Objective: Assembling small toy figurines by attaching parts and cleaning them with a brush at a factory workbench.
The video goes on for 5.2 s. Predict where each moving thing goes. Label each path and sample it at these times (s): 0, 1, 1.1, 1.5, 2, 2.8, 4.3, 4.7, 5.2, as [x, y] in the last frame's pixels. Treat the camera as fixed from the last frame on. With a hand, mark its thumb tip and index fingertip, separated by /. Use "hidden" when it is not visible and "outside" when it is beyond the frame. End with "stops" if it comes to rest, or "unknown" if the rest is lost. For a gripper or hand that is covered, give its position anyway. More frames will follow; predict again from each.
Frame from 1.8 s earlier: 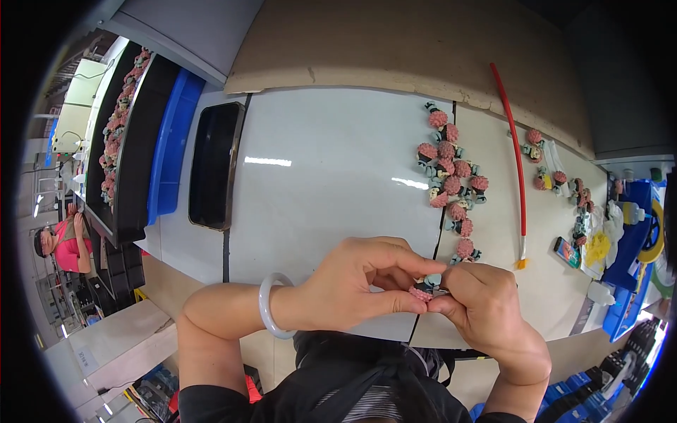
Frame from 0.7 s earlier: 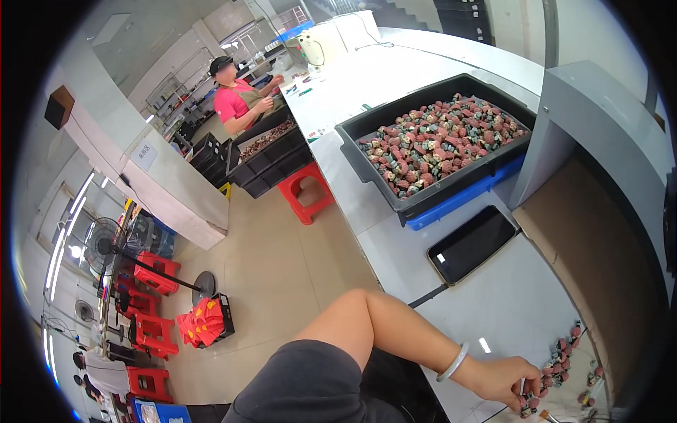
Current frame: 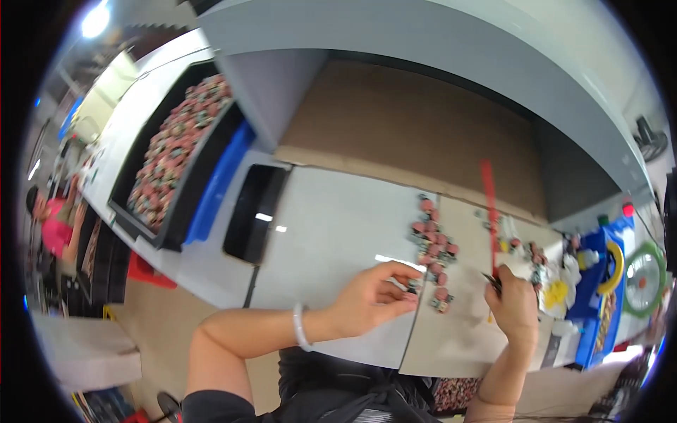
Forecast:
small pink-haired toy figurine: [411, 291] [414, 318] [414, 320] [413, 323] stops
long red-handled brush: [493, 233] [481, 243] stops
black-handled craft knife: [494, 283] [427, 323] [426, 325] [424, 325] [424, 325] [431, 322] [420, 323] stops
left hand: [411, 313]/[419, 282] [408, 336]/[424, 304] [406, 338]/[424, 307] [406, 342]/[422, 311] [407, 344]/[422, 312] [408, 341]/[421, 310] [404, 331]/[411, 314] stops
right hand: [493, 284]/[500, 283] [415, 331]/[434, 321] [413, 332]/[433, 325] [409, 334]/[432, 329] [410, 335]/[434, 329] [419, 331]/[434, 325] [410, 331]/[431, 328] stops

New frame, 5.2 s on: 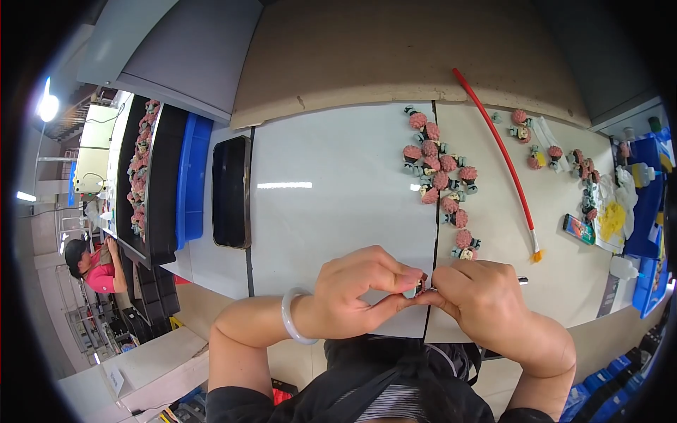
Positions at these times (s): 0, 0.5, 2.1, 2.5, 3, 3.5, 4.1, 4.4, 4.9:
small pink-haired toy figurine: [415, 288] [417, 286] [417, 291] [415, 293] [415, 285] [406, 249] [409, 238] [411, 237] [451, 267]
long red-handled brush: [508, 161] [508, 161] [508, 161] [508, 161] [508, 161] [595, 247] [611, 183] [513, 158] [487, 155]
black-handled craft knife: [434, 289] [434, 285] [439, 292] [436, 292] [498, 280] [566, 262] [573, 222] [536, 207] hidden
left hand: [406, 296]/[409, 284] [407, 297]/[411, 284] [412, 320]/[430, 270] [414, 326]/[428, 273] [416, 307]/[421, 262] [416, 267]/[411, 231] [419, 257]/[421, 234] [430, 252]/[435, 236] [439, 289]/[470, 252]
right hand: [424, 298]/[453, 290] [421, 296]/[449, 289] [418, 308]/[446, 290] [418, 307]/[444, 290] [444, 279]/[465, 262] [522, 240]/[532, 237] [545, 213]/[547, 210] [528, 202]/[538, 198] [472, 240]/[498, 240]

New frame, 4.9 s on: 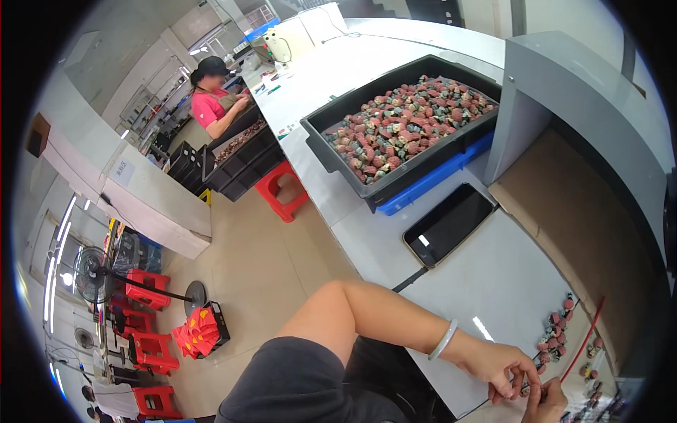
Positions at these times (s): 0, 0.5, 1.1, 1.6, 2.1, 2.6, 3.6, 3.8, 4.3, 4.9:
small pink-haired toy figurine: [523, 388] [532, 365] [522, 375] [517, 380] [517, 381] [517, 379] [513, 385] stops
black-handled craft knife: hidden hidden [526, 393] [517, 392] [517, 391] [516, 389] [512, 394] stops
left hand: [510, 395]/[535, 388] [522, 371]/[538, 361] [506, 387]/[533, 366] [498, 394]/[527, 373] [499, 393]/[526, 372] [499, 390]/[526, 370] [495, 396]/[524, 376] stops
right hand: [538, 383]/[542, 394] [558, 393]/[553, 389] [517, 390]/[525, 390] [503, 390]/[516, 393] [505, 390]/[515, 394] [508, 387]/[514, 392] [501, 394]/[513, 396] [502, 393]/[512, 396] [498, 393]/[512, 396] [496, 397]/[510, 397]

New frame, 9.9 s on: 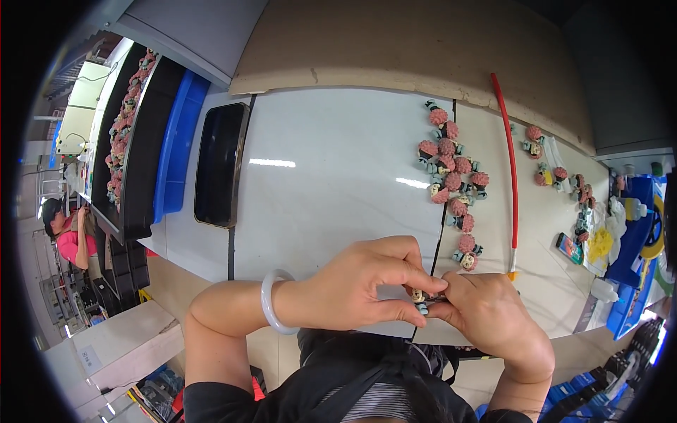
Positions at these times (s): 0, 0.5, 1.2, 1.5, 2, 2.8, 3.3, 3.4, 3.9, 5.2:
small pink-haired toy figurine: [421, 301] [419, 265] [420, 265] [428, 264] [431, 268] [429, 265] [429, 255] [424, 264] [433, 279] [433, 275]
long red-handled brush: [514, 172] [514, 172] [563, 245] [549, 176] [518, 174] stops
black-handled craft knife: [439, 298] [521, 226] [480, 274] [553, 225] [483, 282] [480, 285] [467, 268] [461, 271] [452, 283] [452, 285]
left hand: [418, 328]/[443, 287] [415, 281]/[427, 253] [415, 280]/[425, 256] [417, 289]/[437, 249] [417, 274]/[432, 254] [417, 275]/[426, 257] [422, 268]/[440, 246] [420, 284]/[440, 253] [418, 301]/[436, 267] [418, 293]/[435, 263]
right hand: [427, 311]/[453, 297] [515, 237]/[529, 228] [479, 259]/[487, 251] [549, 225]/[556, 226] [444, 279]/[472, 283] [446, 280]/[468, 284] [457, 267]/[469, 260] [450, 273]/[463, 265] [430, 296]/[460, 282] [437, 291]/[463, 282]

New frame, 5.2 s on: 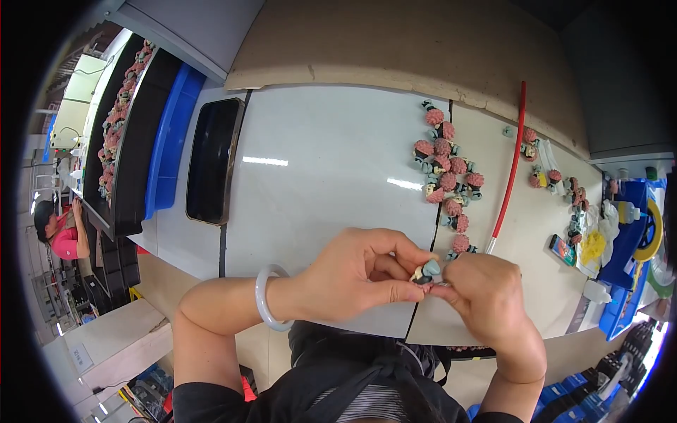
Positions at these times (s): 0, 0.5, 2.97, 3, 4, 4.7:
small pink-haired toy figurine: [426, 275] [425, 258] [429, 285] [427, 285] [417, 341] hidden
long red-handled brush: [512, 174] [571, 271] [511, 195] stops
black-handled craft knife: [445, 284] [562, 284] [510, 318] [497, 315] [451, 351] hidden
small yellow sticker: hidden hidden [471, 303] [455, 301] hidden hidden
left hand: [411, 293]/[428, 263] [411, 273]/[427, 246] [412, 295]/[434, 265] [413, 296]/[435, 267] [406, 349]/[434, 300] [420, 279]/[431, 265]
right hand: [430, 291]/[456, 282] [521, 261]/[538, 256] [487, 305]/[513, 283] [468, 304]/[494, 281] [409, 356]/[424, 334] unknown

